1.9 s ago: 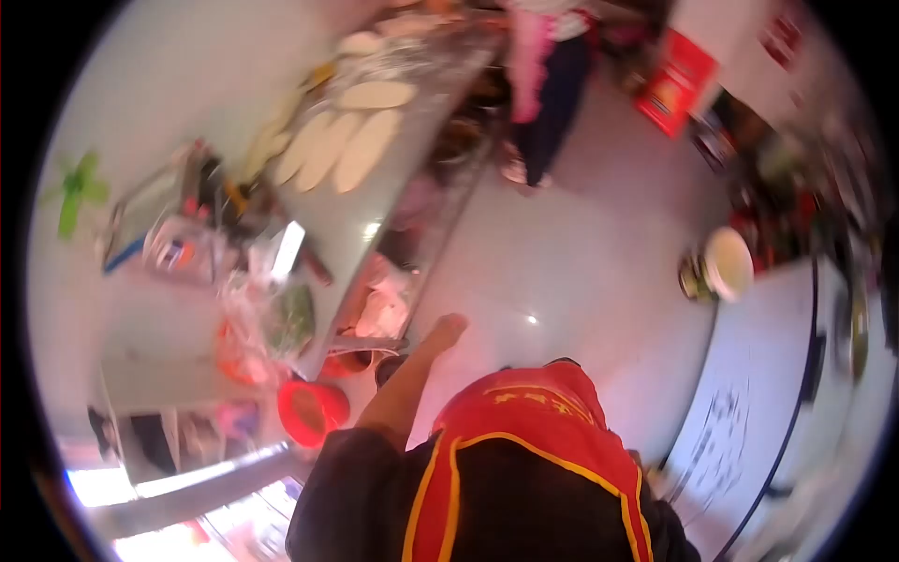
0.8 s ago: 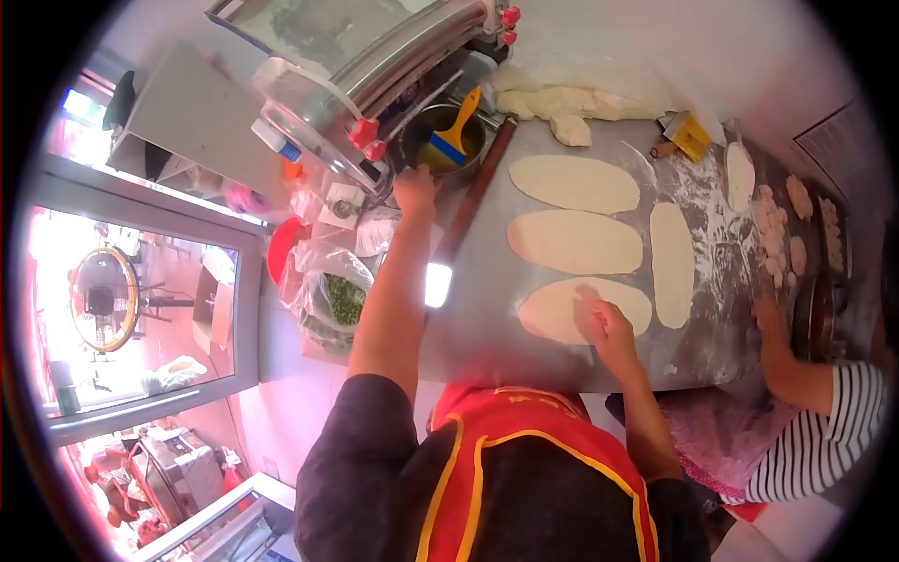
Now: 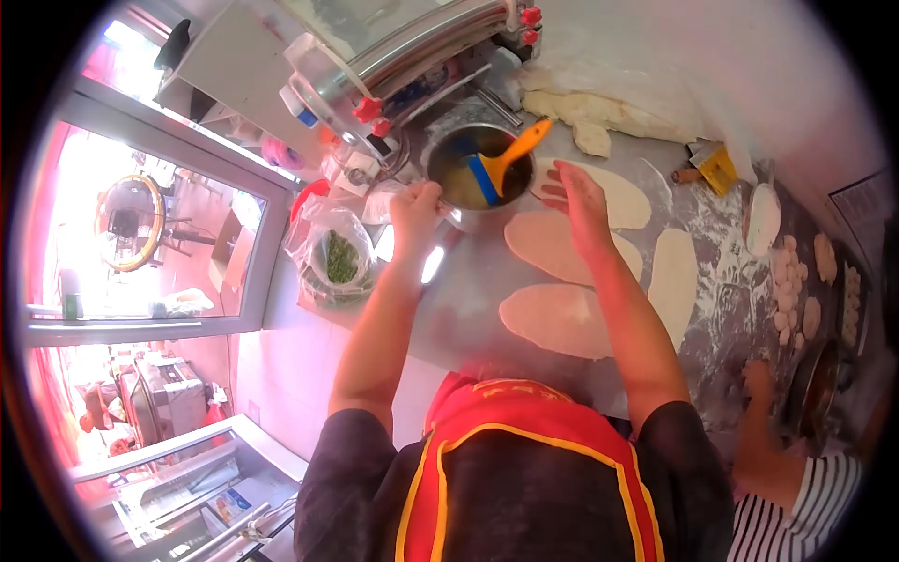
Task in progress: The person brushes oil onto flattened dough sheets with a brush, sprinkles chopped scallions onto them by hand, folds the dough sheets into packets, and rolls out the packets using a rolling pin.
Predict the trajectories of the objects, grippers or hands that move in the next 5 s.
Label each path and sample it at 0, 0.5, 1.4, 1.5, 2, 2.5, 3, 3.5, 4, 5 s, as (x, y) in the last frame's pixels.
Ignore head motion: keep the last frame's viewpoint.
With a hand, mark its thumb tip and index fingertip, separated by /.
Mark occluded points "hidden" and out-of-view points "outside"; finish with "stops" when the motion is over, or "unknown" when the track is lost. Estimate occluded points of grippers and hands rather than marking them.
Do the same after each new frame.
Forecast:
metal oil pot: (479, 171) (503, 252) (480, 285) (482, 282) (476, 243) (459, 246) (453, 235) (436, 232) (426, 231) (415, 238)
orange-handled pastry brush: (503, 163) (491, 244) (511, 275) (529, 266) (611, 192) (606, 253) (637, 341) (523, 321) (624, 261) (601, 183)
left hand: (437, 186)/(443, 196) (456, 266)/(465, 270) (431, 302)/(425, 313) (433, 294)/(425, 306) (433, 257)/(428, 274) (423, 256)/(421, 276) (418, 251)/(419, 271) (408, 252)/(410, 269) (394, 250)/(395, 268) (386, 252)/(392, 265)
right hand: (562, 169)/(551, 166) (501, 246)/(507, 234) (527, 269)/(523, 263) (550, 257)/(543, 253) (629, 190)/(623, 192) (632, 256)/(626, 258) (647, 340)/(645, 336) (524, 328)/(526, 316) (620, 264)/(624, 257) (597, 183)/(601, 177)

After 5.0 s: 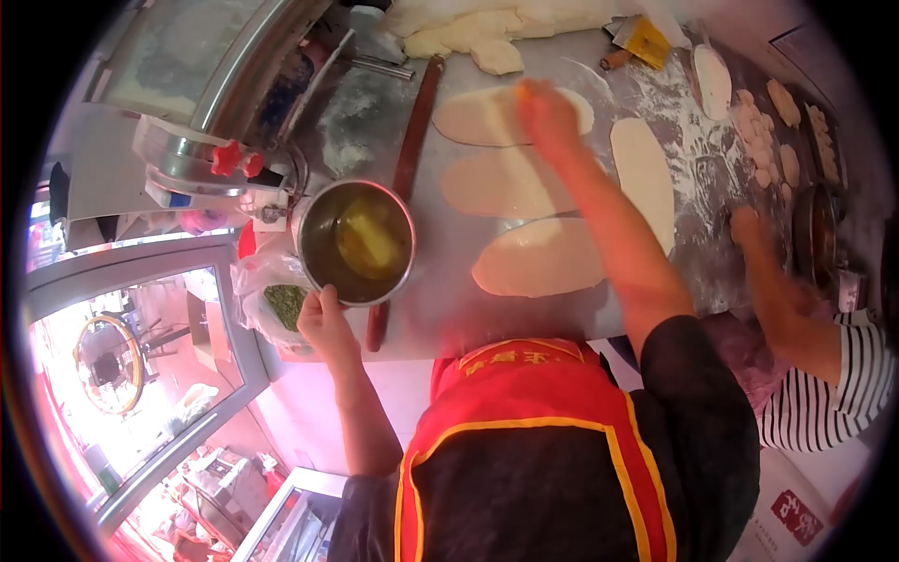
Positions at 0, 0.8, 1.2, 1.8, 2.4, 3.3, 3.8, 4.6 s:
metal oil pot: (355, 242) (387, 233) (470, 205) (556, 192) (505, 198) (400, 174) (348, 117) (347, 111)
orange-handled pastry brush: (525, 101) (605, 104) (631, 121) (649, 173) (651, 122) (431, 161) (373, 98) (364, 85)
left hand: (326, 285)/(339, 294) (349, 277)/(360, 296) (414, 234)/(409, 257) (495, 205)/(485, 222) (446, 227)/(447, 250) (355, 209)/(363, 227) (321, 151)/(333, 162) (456, 287)/(438, 268)
right hand: (520, 103)/(522, 95) (623, 96)/(621, 92) (658, 117)/(652, 108) (686, 173)/(677, 165) (662, 134)/(658, 120) (444, 146)/(450, 127) (564, 182)/(564, 162) (486, 144)/(476, 129)

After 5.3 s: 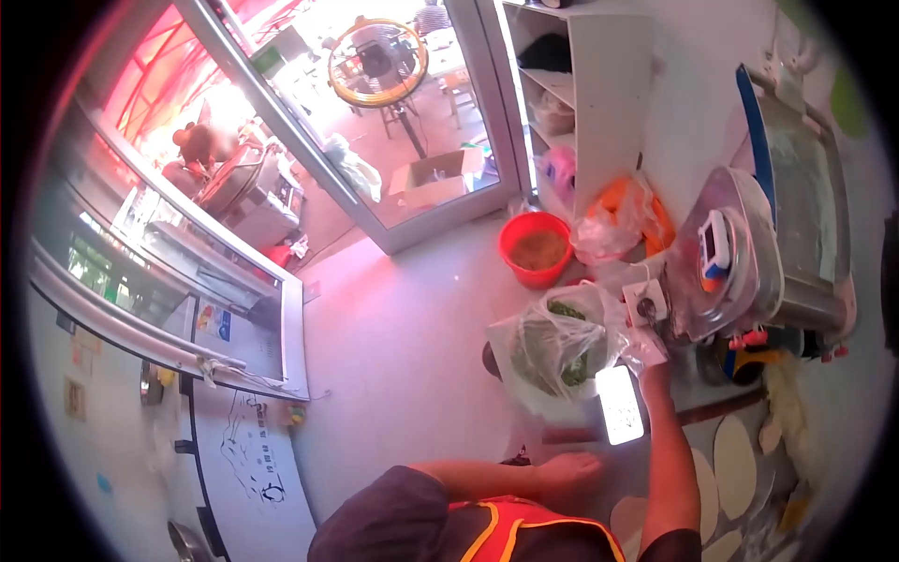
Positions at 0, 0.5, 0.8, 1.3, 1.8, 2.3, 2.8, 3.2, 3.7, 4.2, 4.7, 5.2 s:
left hand: (586, 490)/(591, 473) (616, 490)/(622, 482) (619, 480)/(631, 462) (628, 482)/(646, 463) (629, 480)/(645, 463) (625, 484)/(639, 461) (627, 487)/(642, 465) (621, 478)/(636, 457) (629, 482)/(646, 464) stops
right hand: (640, 351)/(637, 343) (672, 377)/(671, 370) (724, 479)/(727, 466) (728, 542)/(730, 538) (750, 503)/(751, 499) (723, 535)/(727, 530) (702, 543)/(709, 537) (699, 557)/(707, 551) (707, 534)/(712, 530) (706, 522)/(706, 517) outside outside

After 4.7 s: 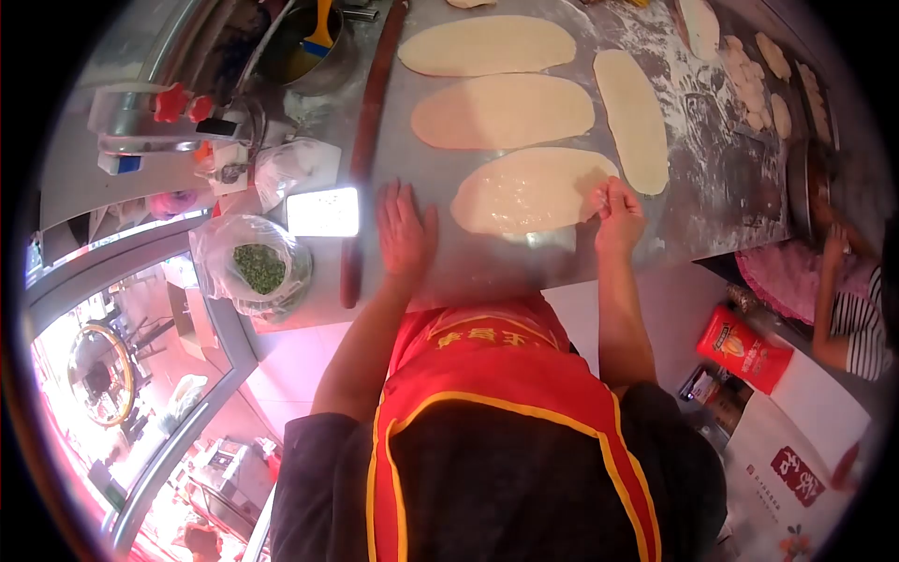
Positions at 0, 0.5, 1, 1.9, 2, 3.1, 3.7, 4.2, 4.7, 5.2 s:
left hand: (430, 207)/(408, 185) (429, 207)/(409, 184) (427, 206)/(409, 183) (426, 208)/(406, 187) (426, 209)/(407, 187) (406, 258)/(384, 239) (276, 316)/(260, 316) (286, 327)/(276, 326) (280, 320)/(264, 324) (282, 312)/(265, 317)
right hand: (603, 184)/(595, 178) (661, 144)/(655, 141) (654, 110)/(649, 112) (651, 115)/(643, 113) (641, 106)/(634, 101) (316, 226)/(299, 214) (262, 304)/(250, 292) (296, 169)/(292, 166) (270, 302)/(250, 285) (270, 282)/(252, 284)

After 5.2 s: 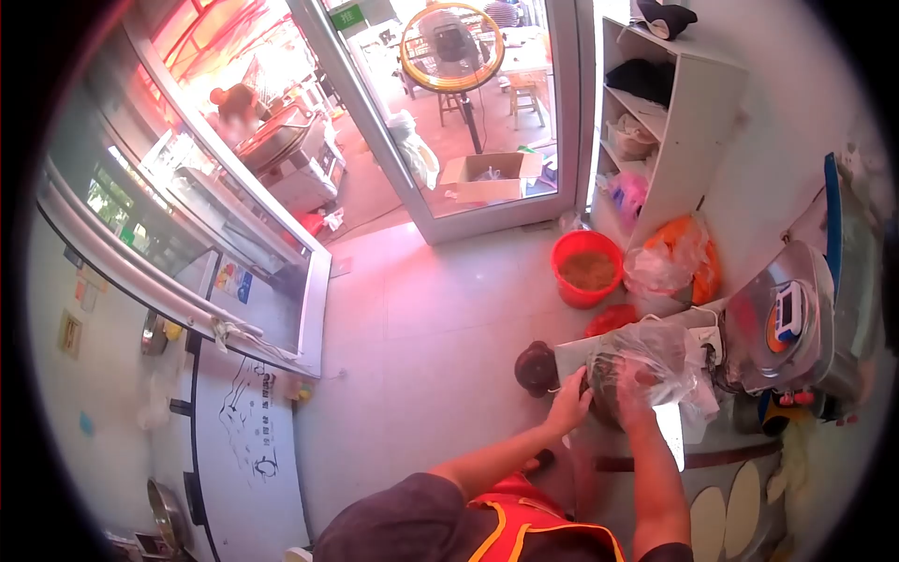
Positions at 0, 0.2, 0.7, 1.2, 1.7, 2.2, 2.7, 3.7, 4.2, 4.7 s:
handful of chopped scallions: hidden hidden (717, 508) (748, 501) (713, 527) (686, 553) outside outside hidden hidden
left hand: (590, 390)/(582, 366) (583, 391)/(575, 370) (626, 506)/(645, 495) (654, 511)/(669, 504) (655, 512)/(670, 504) (655, 513)/(668, 504) (655, 514)/(670, 506) (655, 515)/(668, 506) (652, 513)/(663, 505) (637, 505)/(650, 495)
right hand: (615, 378)/(615, 358) (631, 368)/(632, 358) (732, 486)/(722, 491) (757, 492)/(757, 491) (707, 529)/(715, 525) (682, 555)/(687, 554) outside outside outside (668, 404)/(667, 393)

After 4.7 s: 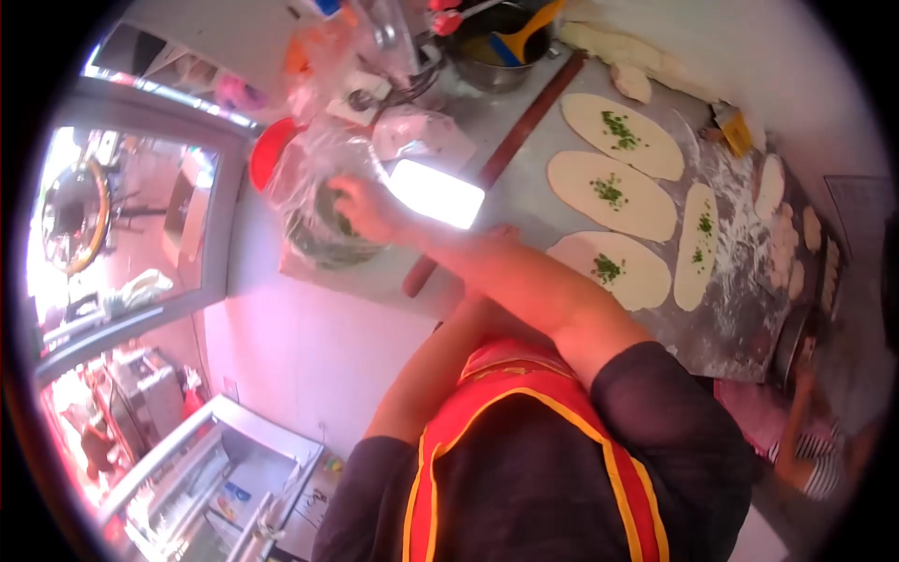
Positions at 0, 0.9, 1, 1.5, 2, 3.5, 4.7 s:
left hand: (510, 250)/(509, 229) (524, 249)/(517, 227) (521, 249)/(517, 229) (523, 248)/(521, 228) (526, 248)/(523, 228) (557, 260)/(545, 249) (589, 265)/(583, 264)
right hand: (347, 202)/(340, 193) (605, 147)/(624, 125) (624, 153)/(644, 134) (577, 217)/(599, 182) (616, 222)/(641, 198) (617, 302)/(642, 276) (609, 285)/(618, 263)

